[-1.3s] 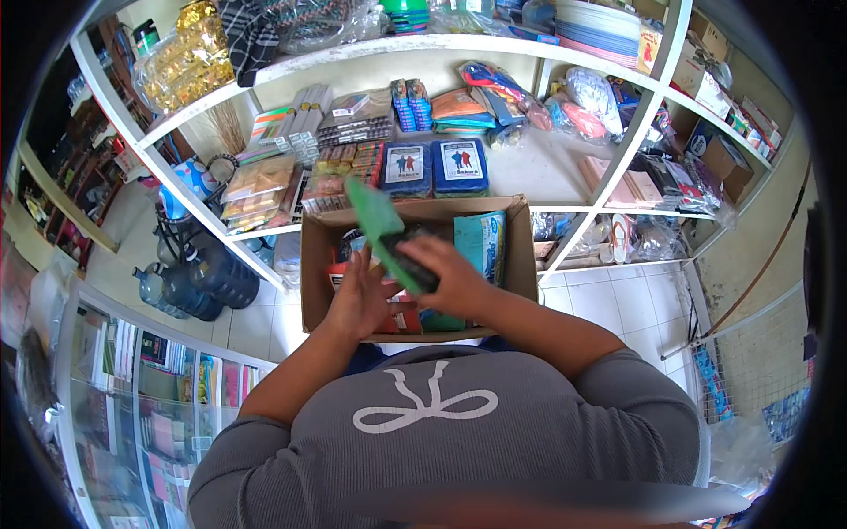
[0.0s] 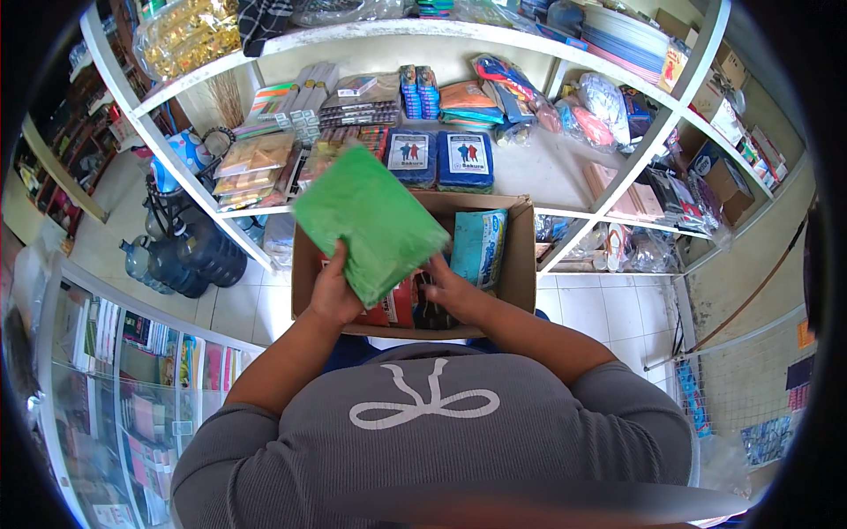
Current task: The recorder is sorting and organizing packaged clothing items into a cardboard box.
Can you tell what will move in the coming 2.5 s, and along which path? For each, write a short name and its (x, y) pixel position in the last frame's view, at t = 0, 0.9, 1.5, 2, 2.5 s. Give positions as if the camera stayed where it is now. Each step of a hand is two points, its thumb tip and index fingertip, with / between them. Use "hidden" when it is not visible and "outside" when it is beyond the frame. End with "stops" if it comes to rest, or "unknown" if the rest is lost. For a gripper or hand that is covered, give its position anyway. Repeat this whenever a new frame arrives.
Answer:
green packaged raincoat: (367, 222) (351, 198) (386, 156) (401, 164) hidden
blue packaged raincoat: (466, 157) (466, 157) (462, 164) (477, 133) (399, 160)
left hand: (341, 240)/(368, 232) (340, 205)/(339, 194) (374, 158)/(373, 152) (383, 163)/(383, 157) (381, 165)/(382, 159)
right hand: (414, 290)/(418, 242) (478, 159)/(481, 158) (470, 166)/(494, 168) (475, 142)/(478, 144) (417, 160)/(437, 143)

